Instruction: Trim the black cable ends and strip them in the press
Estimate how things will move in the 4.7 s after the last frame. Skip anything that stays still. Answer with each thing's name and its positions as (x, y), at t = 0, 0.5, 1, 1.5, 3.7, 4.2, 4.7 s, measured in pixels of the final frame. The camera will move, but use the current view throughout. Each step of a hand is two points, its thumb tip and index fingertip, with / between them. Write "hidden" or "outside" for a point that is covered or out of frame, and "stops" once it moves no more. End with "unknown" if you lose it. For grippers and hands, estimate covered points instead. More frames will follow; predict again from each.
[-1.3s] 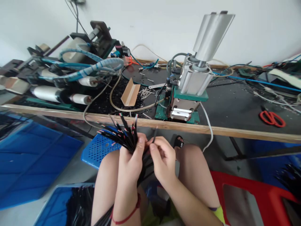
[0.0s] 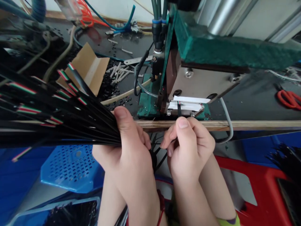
bundle of black cables: (98, 124) (104, 124) (105, 124) (105, 124) (58, 191) outside outside
red-handled scissors: (288, 99) (288, 99) (288, 99) (288, 99) (288, 99) (281, 100) (251, 132)
single black cable: (180, 113) (181, 111) (180, 110) (181, 109) (115, 158) (109, 215) outside
left hand: (134, 95)/(133, 138) (135, 100)/(138, 136) (139, 100)/(141, 137) (130, 105)/(142, 136) (118, 160)/(120, 152) (94, 225)/(108, 210) outside
right hand: (176, 117)/(171, 143) (178, 114)/(174, 142) (179, 114)/(175, 143) (180, 113)/(175, 141) (209, 138)/(198, 140) outside unknown

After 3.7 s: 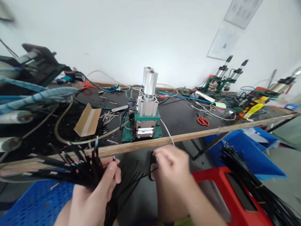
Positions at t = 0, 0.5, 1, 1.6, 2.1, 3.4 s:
bundle of black cables: (92, 175) (83, 193) (80, 199) (85, 199) (90, 197) (76, 200)
red-handled scissors: (202, 120) (202, 123) (187, 143) (144, 201) (144, 202) (193, 126)
single black cable: (114, 160) (113, 179) (109, 186) (112, 189) (115, 189) (108, 185)
left hand: (116, 158)/(115, 160) (108, 181)/(112, 181) (106, 189)/(112, 195) (111, 191)/(110, 206) (113, 191)/(113, 206) (108, 187)/(108, 189)
right hand: (157, 147)/(155, 149) (199, 107)/(201, 108) unknown

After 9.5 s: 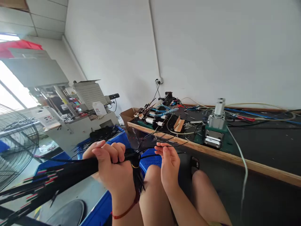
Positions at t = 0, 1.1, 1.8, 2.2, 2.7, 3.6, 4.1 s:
bundle of black cables: (82, 169) hidden (173, 144) (171, 145) (168, 144) (169, 146) (168, 147)
single black cable: (158, 151) (199, 161) (186, 148) (184, 144) (178, 146) stops
right hand: (164, 146)/(159, 146) (193, 153)/(188, 169) (180, 147)/(182, 158) (183, 147)/(180, 154) (179, 147)/(177, 154) (178, 143)/(180, 142) (180, 146)/(181, 142)

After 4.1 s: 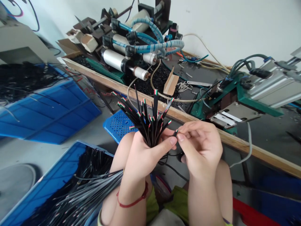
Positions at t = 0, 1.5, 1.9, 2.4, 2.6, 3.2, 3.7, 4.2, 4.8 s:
bundle of black cables: (150, 133) (157, 134) (149, 125) (149, 129) (151, 131) (151, 132) stops
single black cable: (175, 133) (177, 138) (173, 134) (168, 130) (170, 131) stops
left hand: (180, 139)/(174, 136) (181, 137)/(178, 141) (167, 126)/(165, 130) (172, 129)/(168, 134) (177, 130)/(170, 137) (172, 130)/(170, 138) (173, 131)/(169, 144) (173, 132)/(169, 144) (176, 132)/(169, 144)
right hand: (179, 133)/(187, 130) (180, 140)/(184, 146) (184, 148)/(200, 159) (184, 133)/(181, 132) (176, 135)/(178, 135) (176, 134)/(176, 137) (176, 136)/(179, 137) (174, 136)/(179, 135) (175, 134)/(179, 138)

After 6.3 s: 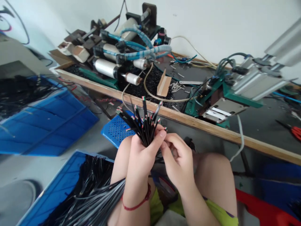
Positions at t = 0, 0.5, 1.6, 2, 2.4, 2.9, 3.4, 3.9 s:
bundle of black cables: (146, 133) (152, 123) (172, 108) (178, 103) (180, 102) stops
single black cable: (165, 131) (175, 133) (212, 113) (213, 111) stops
left hand: (165, 130)/(162, 131) (169, 126)/(166, 125) unknown
right hand: (163, 141)/(158, 143) (180, 134)/(171, 147) (208, 115)/(199, 127) (211, 113)/(203, 124) (211, 114)/(201, 120) (212, 114)/(201, 125) (213, 114)/(205, 125) (214, 112)/(206, 123)

